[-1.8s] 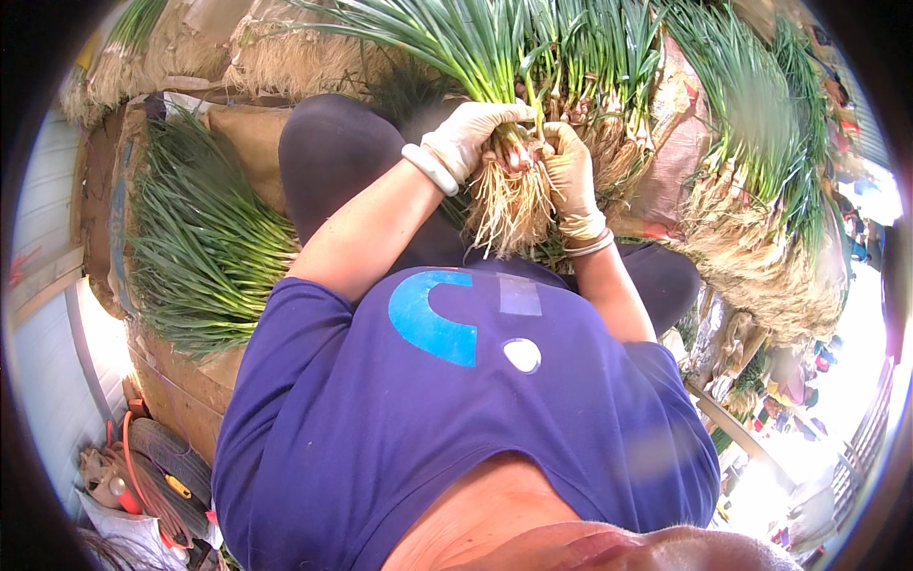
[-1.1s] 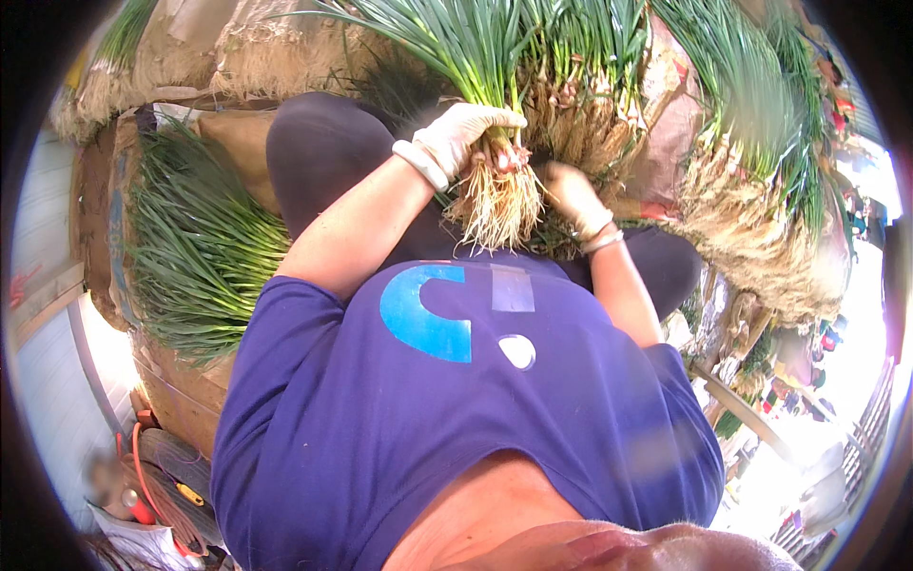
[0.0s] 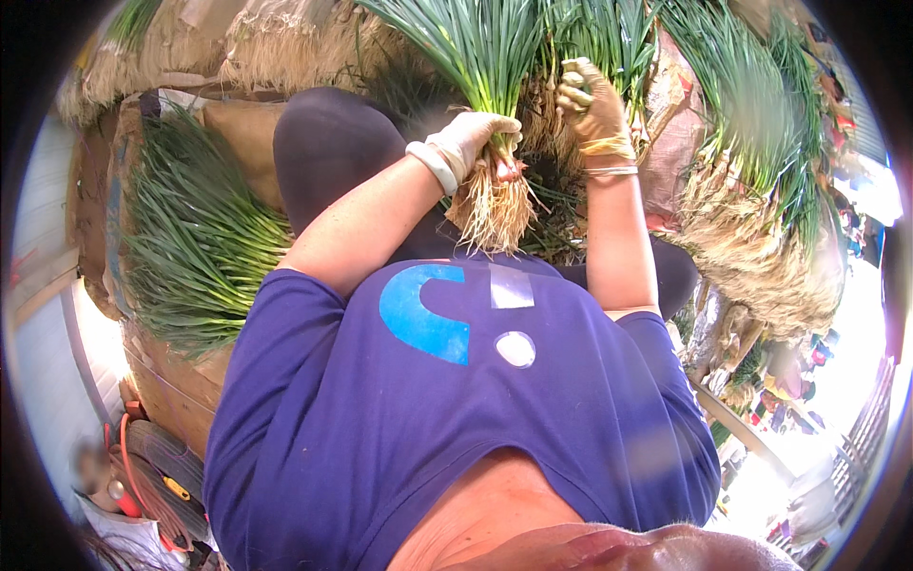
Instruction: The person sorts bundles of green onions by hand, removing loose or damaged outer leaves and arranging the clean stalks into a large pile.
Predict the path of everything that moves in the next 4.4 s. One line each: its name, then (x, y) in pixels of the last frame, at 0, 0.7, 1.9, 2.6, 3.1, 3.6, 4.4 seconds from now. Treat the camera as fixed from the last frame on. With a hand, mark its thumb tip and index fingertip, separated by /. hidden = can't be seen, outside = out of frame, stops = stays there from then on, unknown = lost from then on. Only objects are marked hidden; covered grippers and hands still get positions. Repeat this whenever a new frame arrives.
bunch of green onions: (492, 111) (479, 75) (479, 72) (490, 74) (493, 83) stops
left hand: (519, 119)/(516, 135) (508, 79)/(508, 94) (502, 75)/(527, 86) (504, 84)/(529, 94) (508, 91)/(532, 102) (500, 84)/(522, 91) (501, 90)/(521, 94)
right hand: (582, 64)/(571, 67) (552, 77)/(566, 81) (559, 110)/(559, 104) (545, 74)/(542, 69) (531, 166)/(528, 161) (594, 70)/(592, 75) (665, 87)/(650, 84)

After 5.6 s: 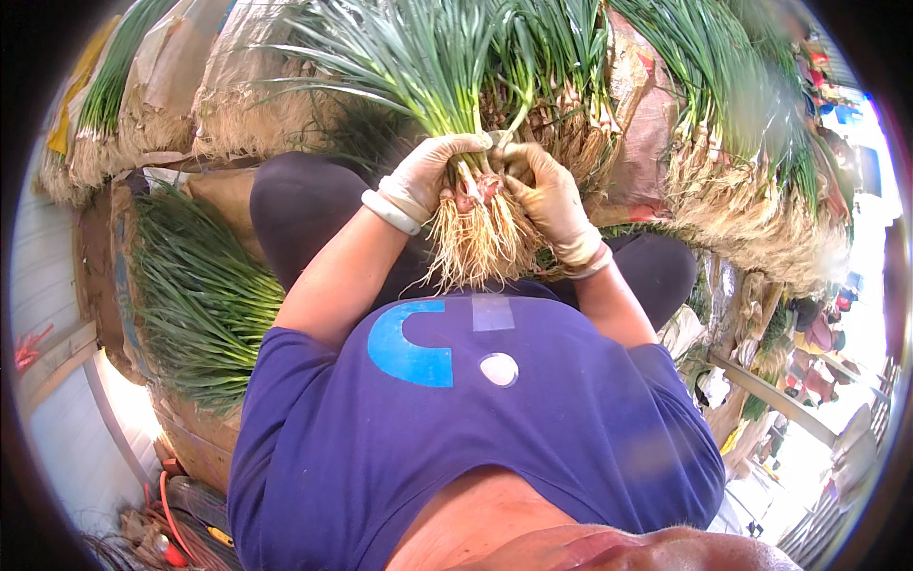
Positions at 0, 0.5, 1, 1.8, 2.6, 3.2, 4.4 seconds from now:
bunch of green onions: (458, 131) (456, 133) (464, 135) (450, 114) (469, 132) (440, 119) (469, 130)
single green onion with a bent stalk: (519, 114) (514, 117) (497, 104) hidden hidden hidden hidden
left hand: (478, 138)/(492, 156) (482, 145)/(498, 161) (482, 153)/(495, 159) (470, 118)/(484, 109) (485, 142)/(509, 145) (455, 131)/(478, 116) (485, 152)/(500, 150)
right hand: (507, 166)/(512, 156) (525, 137)/(528, 152) (495, 113)/(489, 114) (573, 93)/(575, 95) (559, 192)/(559, 185) (535, 114)/(554, 116) (495, 108)/(485, 114)

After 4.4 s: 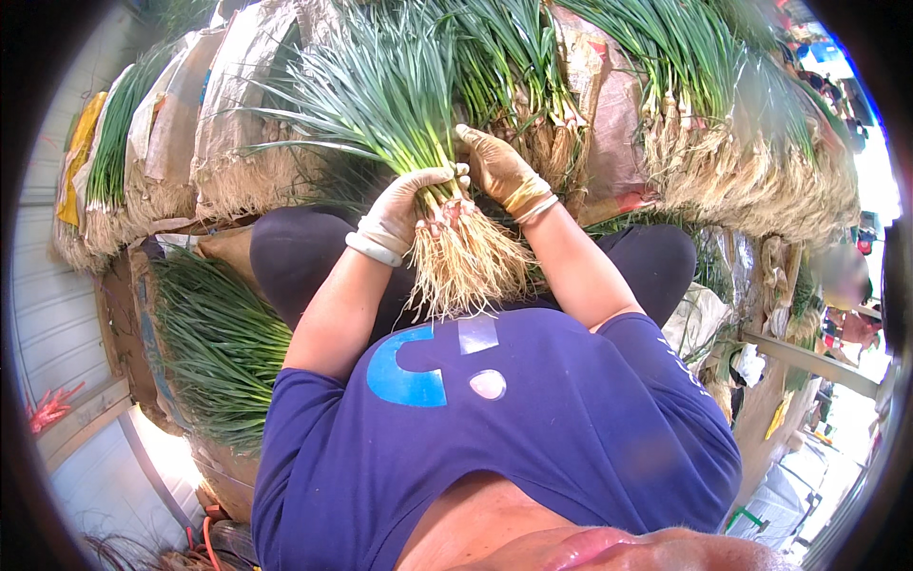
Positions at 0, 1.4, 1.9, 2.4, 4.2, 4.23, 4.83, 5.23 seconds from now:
left hand: (445, 176)/(463, 172) (433, 163)/(458, 152) (425, 169)/(459, 153) (441, 163)/(465, 152) (450, 160)/(471, 162) (453, 162)/(475, 165) (452, 165)/(484, 165) (447, 151)/(479, 147)
right hand: (452, 133)/(444, 140) (471, 127)/(464, 138) (498, 173)/(500, 170) (574, 76)/(573, 81) (531, 150)/(543, 150) (523, 167)/(536, 161) (517, 142)/(514, 145) (546, 136)/(552, 132)

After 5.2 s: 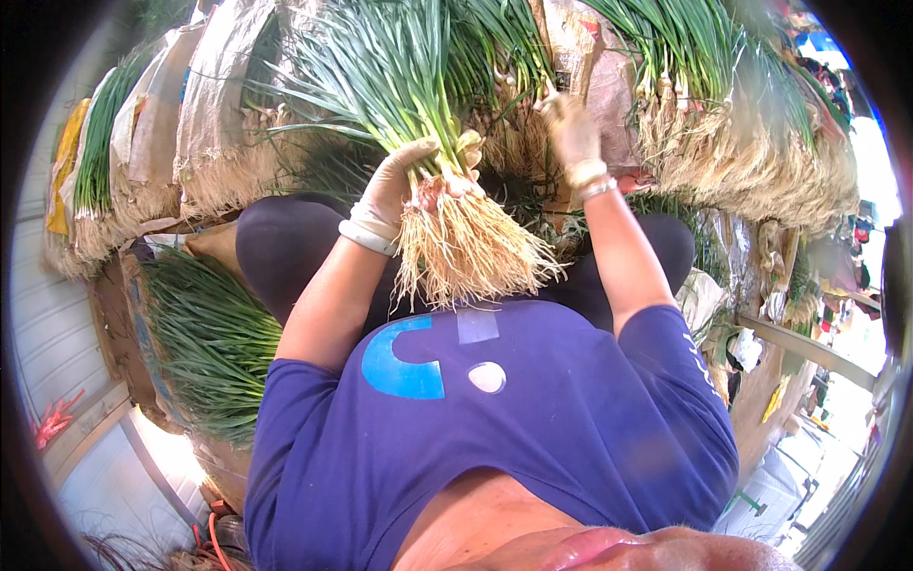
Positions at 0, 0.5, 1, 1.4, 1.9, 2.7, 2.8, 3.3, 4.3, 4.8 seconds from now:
single green onion: (545, 74) (478, 120) (471, 120) hidden hidden hidden hidden hidden hidden hidden
left hand: (430, 136)/(466, 130) (442, 146)/(474, 147) (431, 147)/(471, 147) (444, 154)/(467, 156) (431, 142)/(471, 136) (431, 140)/(471, 140) (425, 141)/(466, 143) (434, 152)/(467, 148) (386, 147)/(425, 135) (402, 145)/(443, 139)
right hand: (539, 118)/(545, 114) (489, 190)/(491, 177) (501, 126)/(494, 131) (462, 117)/(457, 121) (483, 197)/(484, 193) (484, 207)/(483, 189) (517, 188)/(515, 182) (463, 140)/(453, 142) (432, 99)/(445, 84) (494, 63)/(492, 80)

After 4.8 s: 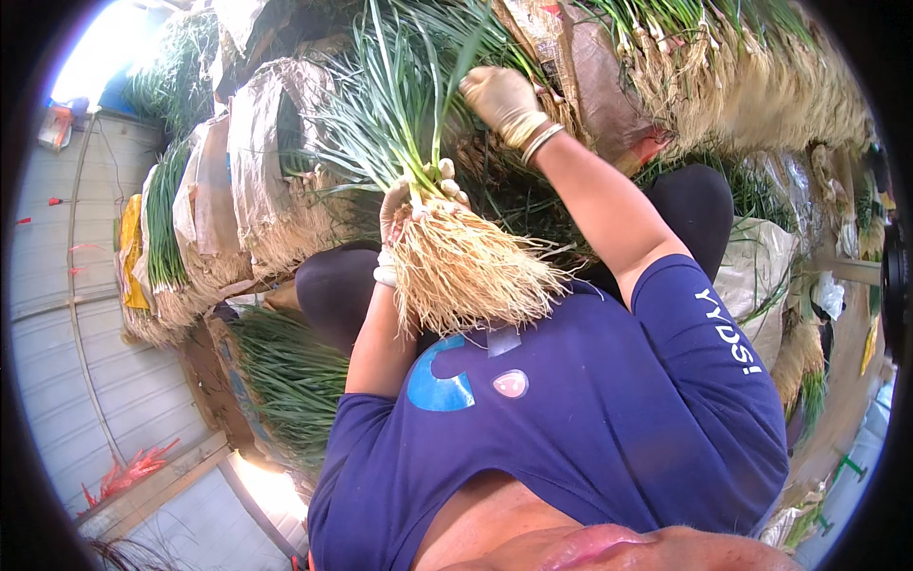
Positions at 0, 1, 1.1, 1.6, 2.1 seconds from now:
bunch of green onions: (418, 171) (423, 165) (434, 169) stops
single green onion: hidden (502, 90) (477, 134) hidden hidden
left hand: (405, 176)/(438, 160) (432, 168)/(455, 166) (440, 166)/(473, 164) stops
right hand: (469, 80)/(476, 94) (509, 138)/(522, 132) (496, 180)/(508, 176) (464, 140)/(475, 137) (495, 179)/(496, 181)

